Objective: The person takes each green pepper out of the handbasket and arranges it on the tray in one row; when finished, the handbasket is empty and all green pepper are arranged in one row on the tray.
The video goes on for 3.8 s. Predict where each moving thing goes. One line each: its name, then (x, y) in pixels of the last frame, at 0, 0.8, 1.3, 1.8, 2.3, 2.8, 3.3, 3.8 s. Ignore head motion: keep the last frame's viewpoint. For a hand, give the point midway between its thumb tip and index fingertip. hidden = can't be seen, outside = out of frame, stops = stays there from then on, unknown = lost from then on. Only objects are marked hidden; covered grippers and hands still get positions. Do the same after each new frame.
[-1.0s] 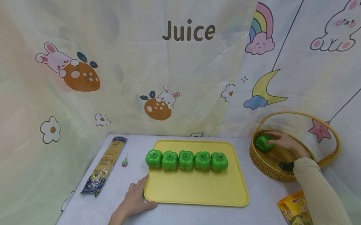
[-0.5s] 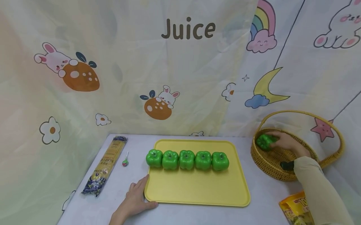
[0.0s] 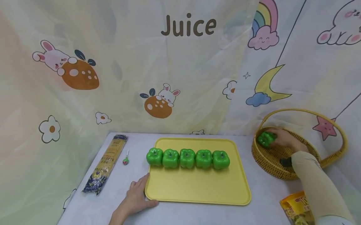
green bell pepper: (266, 139) (267, 139) (271, 137) (269, 136) (251, 143) (240, 152) (238, 158) (238, 161)
right hand: (270, 140) (270, 139) (275, 136) (276, 135) (258, 144) (247, 152) (245, 156) (243, 159)

